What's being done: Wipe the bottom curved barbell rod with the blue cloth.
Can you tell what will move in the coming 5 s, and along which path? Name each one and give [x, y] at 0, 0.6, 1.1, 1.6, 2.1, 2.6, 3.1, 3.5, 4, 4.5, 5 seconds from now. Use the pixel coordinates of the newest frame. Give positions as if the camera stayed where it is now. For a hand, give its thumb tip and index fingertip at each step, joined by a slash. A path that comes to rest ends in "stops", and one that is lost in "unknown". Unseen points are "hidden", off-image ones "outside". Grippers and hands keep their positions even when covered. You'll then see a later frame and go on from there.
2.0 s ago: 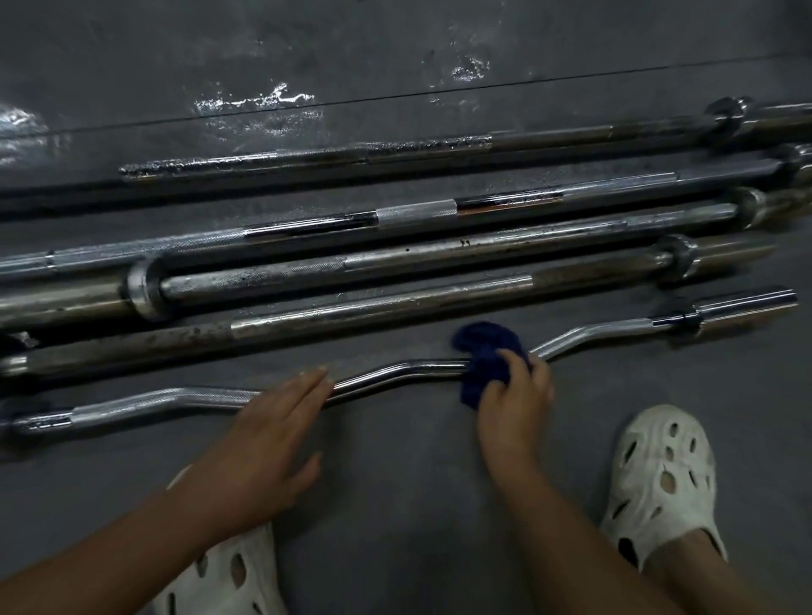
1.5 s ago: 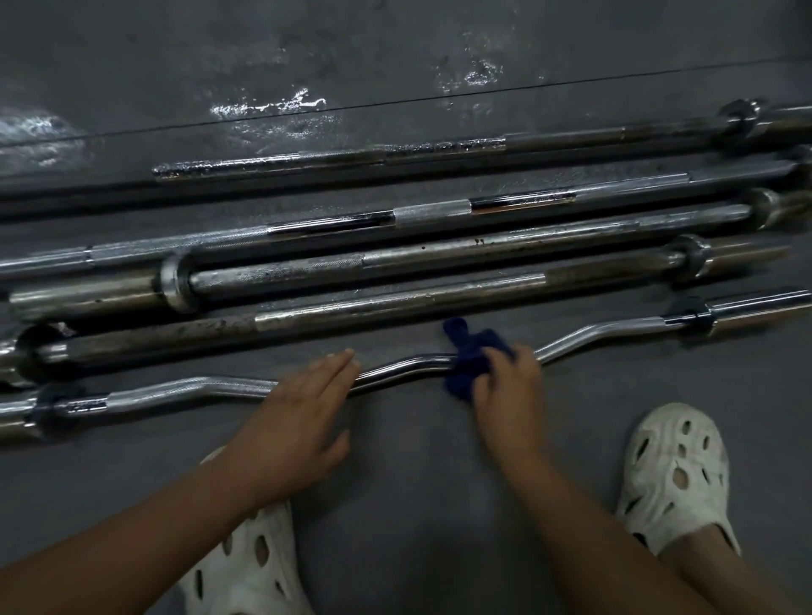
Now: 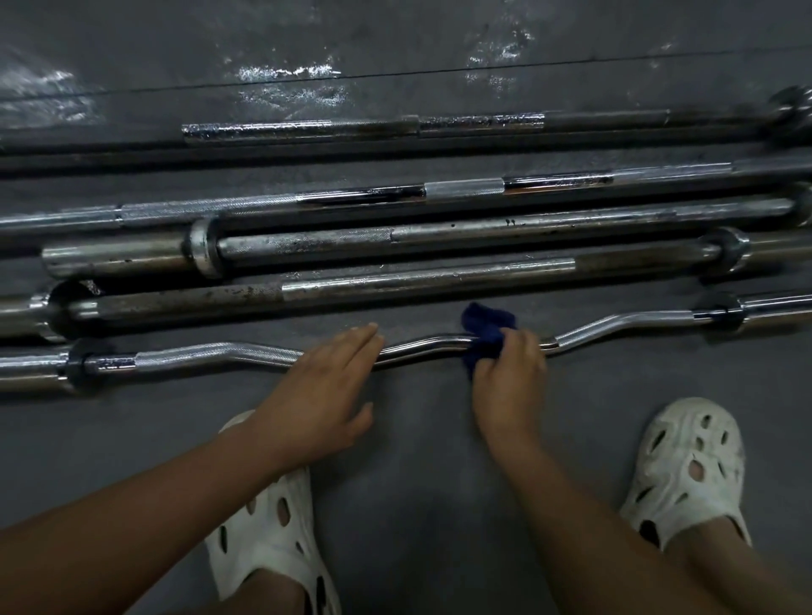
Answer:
blue cloth: [485, 335] [471, 350] [513, 348] [389, 344] [436, 327] [478, 334] [491, 349] [470, 357] [420, 356] [384, 355] [384, 361]
left hand: [367, 410]/[374, 346] [366, 410]/[372, 347] [355, 403]/[360, 341] [351, 408]/[357, 344] [349, 409]/[354, 344] [357, 413]/[366, 350] [365, 410]/[373, 349] [367, 411]/[374, 350] [354, 421]/[363, 350] [342, 416]/[348, 347] [301, 410]/[303, 343]
right hand: [495, 363]/[495, 342] [445, 384]/[452, 341] [542, 355]/[545, 321] [408, 377]/[388, 342] [428, 371]/[421, 341] [464, 372]/[476, 364] [485, 357]/[493, 346] [494, 343]/[505, 335] [436, 353]/[440, 336] [385, 376]/[387, 350] [392, 370]/[394, 340]

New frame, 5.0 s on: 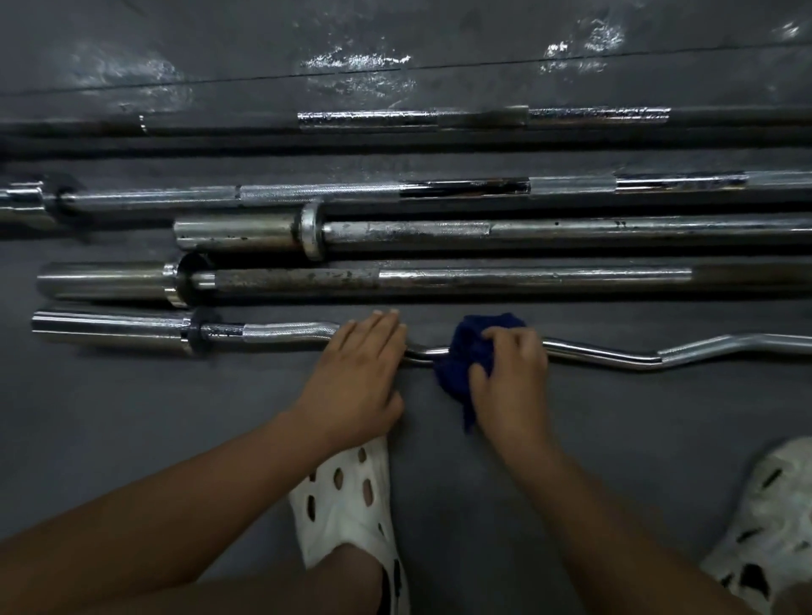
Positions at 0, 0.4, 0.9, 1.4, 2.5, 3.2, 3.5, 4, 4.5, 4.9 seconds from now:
blue cloth: [472, 358] [417, 363] [437, 362] [465, 368] [575, 374] [504, 340] [479, 349] [479, 338] [435, 336] [437, 340]
left hand: [389, 396]/[393, 331] [375, 405]/[380, 343] [379, 408]/[385, 344] [413, 419]/[426, 354] [436, 411]/[460, 346] [419, 409]/[436, 343] [405, 405]/[416, 341] [397, 404]/[407, 341] [389, 401]/[399, 339] [390, 404]/[402, 339]
right hand: [479, 367]/[483, 337] [426, 377]/[419, 346] [456, 358]/[450, 336] [487, 383]/[485, 360] [594, 373]/[605, 359] [508, 355]/[524, 327] [484, 373]/[486, 335] [506, 316]/[509, 289] [431, 386]/[432, 356] [449, 371]/[456, 348]

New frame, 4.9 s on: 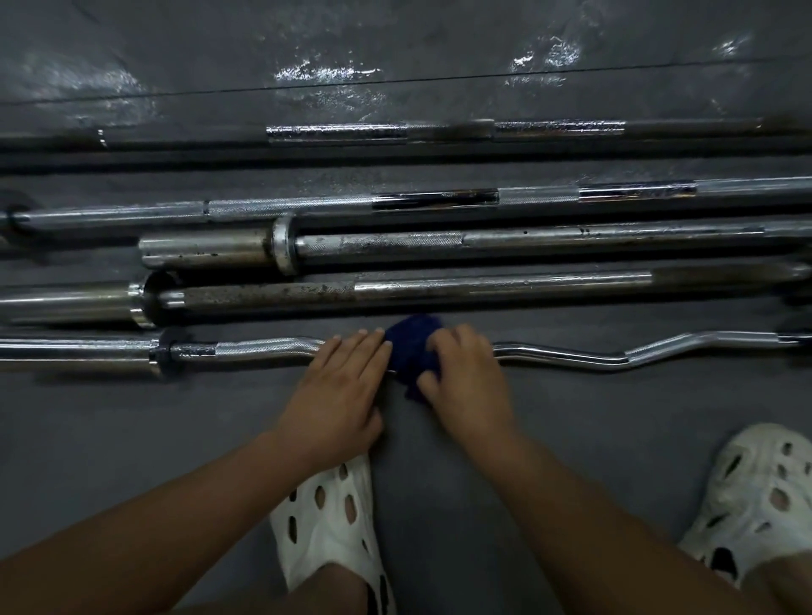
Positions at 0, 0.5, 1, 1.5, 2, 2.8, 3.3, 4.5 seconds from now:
blue cloth: [414, 350] [431, 361] [389, 435] [393, 363] [333, 363] [212, 335] [204, 371] [262, 337]
left hand: [369, 416]/[379, 351] [324, 414]/[341, 332] [96, 526]/[146, 386] [156, 436]/[196, 358] [158, 434]/[188, 359] [158, 421]/[168, 350] [152, 426]/[166, 364] [172, 423]/[189, 361]
right hand: [427, 381]/[433, 357] [437, 372]/[444, 329] [412, 435]/[410, 423] [406, 373]/[415, 351] [322, 389]/[337, 360] [219, 370]/[224, 335] [220, 401]/[205, 375] [267, 382]/[268, 348]

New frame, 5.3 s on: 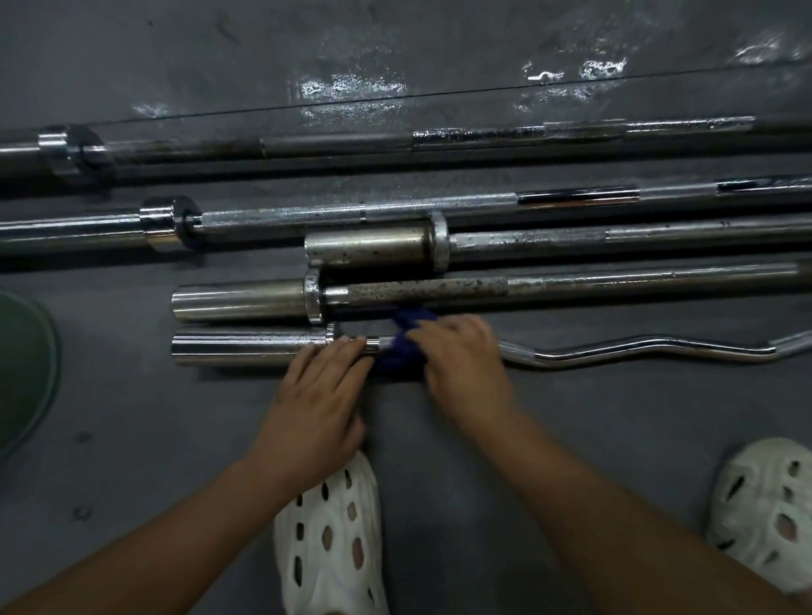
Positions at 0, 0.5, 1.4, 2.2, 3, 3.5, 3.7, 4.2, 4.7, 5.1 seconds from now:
blue cloth: [406, 342] [426, 344] [501, 366] [475, 365] [498, 376] [761, 423] outside [728, 401] [690, 392] [697, 394]
left hand: [349, 421]/[362, 363] [354, 415]/[363, 358] [387, 407]/[396, 355] [390, 403]/[401, 347] [377, 442]/[396, 365] [521, 455]/[553, 329] [610, 476]/[664, 345] [602, 415]/[616, 356] [594, 361]/[600, 349] [608, 362]/[607, 347]
right hand: [430, 357]/[412, 338] [453, 362]/[445, 328] [532, 371]/[520, 347] [467, 354]/[470, 333] [514, 350]/[506, 341] [781, 385]/[757, 373] outside [742, 364]/[732, 358] [685, 359]/[682, 335] [685, 358]/[683, 337]

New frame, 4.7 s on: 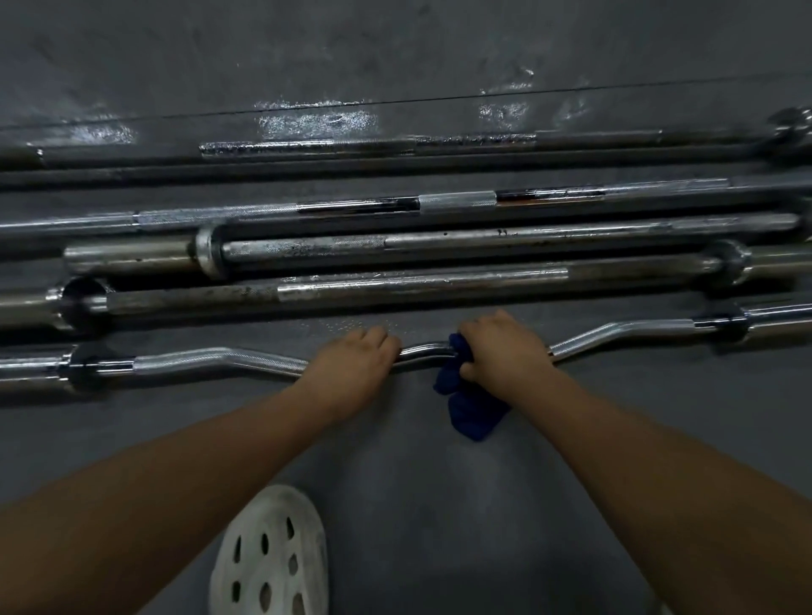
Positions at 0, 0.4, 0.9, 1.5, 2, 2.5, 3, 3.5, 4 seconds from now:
blue cloth: [469, 396] [472, 398] [489, 468] [497, 418] [503, 414] [634, 540] [701, 442] [730, 386] [709, 380]
curved chrome barbell rod: [435, 349] [431, 351] [435, 442] [433, 381] [439, 378] [472, 379] stops
left hand: [376, 367]/[385, 355] [383, 367]/[388, 352] [404, 449]/[401, 432] [388, 378]/[391, 368] [377, 428]/[389, 364] [446, 454]/[472, 342] [594, 460]/[622, 349] [651, 415]/[673, 351] [600, 444]/[625, 381]
right hand: [464, 363]/[466, 340] [459, 362]/[464, 342] [474, 451]/[480, 435] [495, 386]/[481, 367] [517, 399]/[503, 359] [659, 489]/[657, 486] [750, 432]/[735, 398] [722, 414]/[734, 379] [694, 390]/[693, 369]

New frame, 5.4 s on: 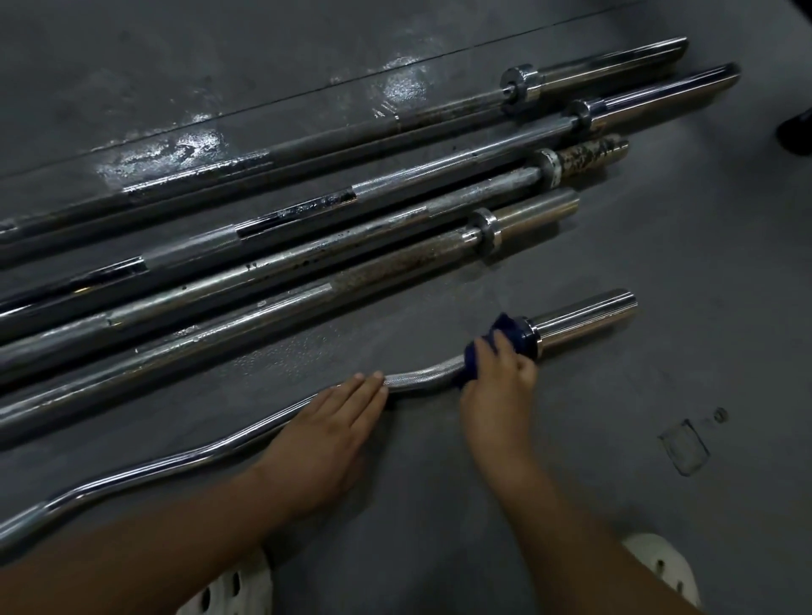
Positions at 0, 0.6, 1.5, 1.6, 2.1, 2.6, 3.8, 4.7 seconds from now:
blue cloth: [500, 342] [473, 373] [476, 340] [422, 360] [433, 359] [470, 358] [489, 354] [459, 353]
left hand: [354, 461]/[376, 393] [347, 466]/[370, 394] [348, 474]/[369, 396] [352, 471]/[370, 397] [355, 451]/[374, 379] [360, 446]/[382, 377] [369, 446]/[392, 372] [350, 460]/[375, 382]
right hand: [474, 389]/[475, 346] [472, 364]/[470, 352] [471, 363]/[466, 346] [429, 390]/[414, 367] [433, 383]/[428, 354] [479, 366]/[470, 342] [495, 363]/[512, 348] [473, 371]/[472, 351]

